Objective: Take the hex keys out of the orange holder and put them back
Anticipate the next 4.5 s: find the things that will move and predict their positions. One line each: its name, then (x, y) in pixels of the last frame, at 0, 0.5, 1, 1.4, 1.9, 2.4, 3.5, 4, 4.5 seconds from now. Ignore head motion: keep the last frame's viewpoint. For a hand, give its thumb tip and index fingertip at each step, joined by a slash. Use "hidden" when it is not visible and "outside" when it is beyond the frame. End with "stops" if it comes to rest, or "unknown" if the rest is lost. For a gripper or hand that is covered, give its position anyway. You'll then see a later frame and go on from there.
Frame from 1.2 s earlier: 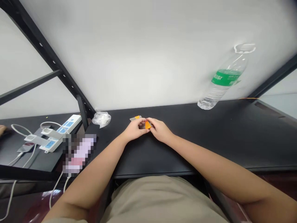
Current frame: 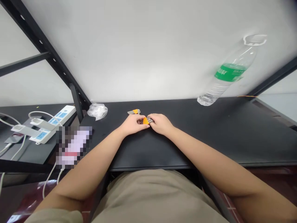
orange hex key holder: (145, 121) (145, 120) (141, 119) (142, 120) (142, 120) (140, 115) (148, 126) stops
bunch of silver hex keys: (150, 120) (151, 118) (156, 119) (156, 119) (152, 128) (150, 125) (155, 127) stops
left hand: (149, 126)/(145, 126) (147, 126)/(144, 125) (145, 125)/(140, 123) (145, 125)/(139, 123) (146, 125)/(140, 123) (145, 119)/(140, 118) (150, 133)/(151, 124) stops
right hand: (150, 121)/(149, 123) (157, 118)/(155, 122) (162, 120)/(161, 113) (165, 122)/(163, 119) (158, 126)/(160, 127) (156, 127)/(160, 129) (161, 114)/(157, 114) (165, 118)/(164, 117) (166, 116)/(163, 116)

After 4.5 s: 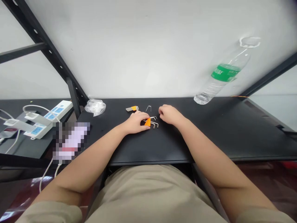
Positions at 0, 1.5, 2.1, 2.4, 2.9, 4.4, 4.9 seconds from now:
orange hex key holder: (148, 123) (146, 126) (150, 131) (144, 115) (143, 114) (145, 117) (145, 117)
left hand: (150, 128)/(151, 121) (148, 134)/(148, 129) (152, 138)/(155, 128) (147, 122)/(146, 113) (147, 120)/(145, 112) (147, 123)/(147, 115) (148, 123)/(146, 115)
right hand: (164, 113)/(161, 114) (162, 118)/(156, 119) (159, 114)/(154, 114) (152, 106)/(148, 104) (160, 107)/(157, 105) (163, 108)/(162, 108) (163, 117)/(162, 116)

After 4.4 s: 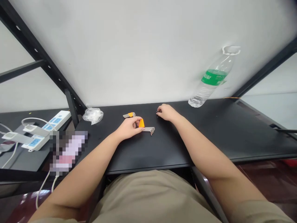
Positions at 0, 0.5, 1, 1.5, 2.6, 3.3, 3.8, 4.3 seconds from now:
orange hex key holder: (142, 123) (141, 123) (141, 123) (141, 122) (138, 120) (132, 126) (135, 127) (135, 122)
bunch of silver hex keys: (148, 129) (148, 129) (148, 129) (148, 129) (144, 130) (155, 117) (152, 116) hidden
left hand: (144, 129)/(143, 121) (144, 129)/(143, 121) (144, 129)/(143, 121) (144, 128)/(142, 120) (142, 124)/(140, 119) (135, 132)/(132, 126) (136, 131)/(136, 126) (138, 123)/(136, 123)
right hand: (159, 113)/(158, 113) (160, 122)/(159, 121) (160, 123)/(159, 122) (153, 117)/(152, 117) (149, 132)/(152, 129) (160, 119)/(158, 118) (159, 119)/(157, 119) (152, 124)/(150, 124)

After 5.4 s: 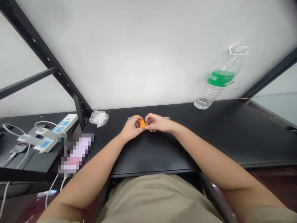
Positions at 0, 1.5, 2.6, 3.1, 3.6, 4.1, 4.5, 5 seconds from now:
silver hex key: hidden hidden hidden (161, 121) (150, 126) (149, 124) stops
left hand: (146, 128)/(144, 120) (146, 130)/(145, 121) (148, 131)/(146, 129) (146, 131)/(146, 122) stops
right hand: (147, 128)/(147, 123) (158, 126)/(157, 127) (149, 129)/(147, 129) (167, 124)/(166, 124) (155, 127)/(153, 127) (156, 124)/(153, 125) (155, 124)/(153, 125) (153, 123)/(150, 125)

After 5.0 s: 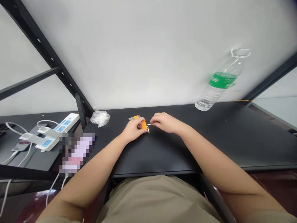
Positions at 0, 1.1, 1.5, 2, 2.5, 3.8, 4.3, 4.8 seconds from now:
silver hex key: hidden (162, 119) (151, 123) (149, 125) hidden hidden hidden hidden
small silver hex key: hidden hidden hidden hidden (163, 120) (150, 124) (148, 125) hidden
right hand: (154, 124)/(151, 126) (168, 121)/(168, 122) (159, 126)/(157, 126) (154, 125)/(151, 127) (166, 120)/(165, 120) (155, 124)/(153, 126) (150, 125)/(147, 126) (167, 123)/(167, 122)

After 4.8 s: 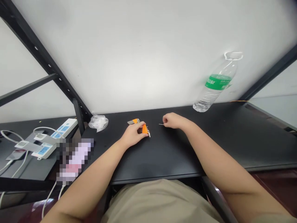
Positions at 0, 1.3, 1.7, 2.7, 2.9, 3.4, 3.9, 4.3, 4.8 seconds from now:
orange hex key holder: (144, 129) (145, 131) (146, 129) (144, 129) (144, 130) (145, 130) (146, 132) (148, 133) (164, 120)
small silver hex key: (161, 124) (149, 127) (149, 127) hidden hidden hidden hidden hidden hidden
left hand: (148, 136)/(147, 127) (149, 137)/(147, 132) (149, 136)/(148, 127) (147, 135)/(147, 126) (147, 135)/(147, 126) (148, 136)/(147, 127) (149, 139)/(149, 130) (150, 137)/(149, 125) (138, 125)/(134, 116)
right hand: (166, 126)/(166, 125) (152, 127)/(149, 129) (148, 128)/(150, 127) (156, 129)/(153, 129) (155, 128)/(153, 129) (154, 127)/(152, 129) (151, 128)/(150, 129) (146, 128)/(147, 128) (163, 117)/(162, 115)

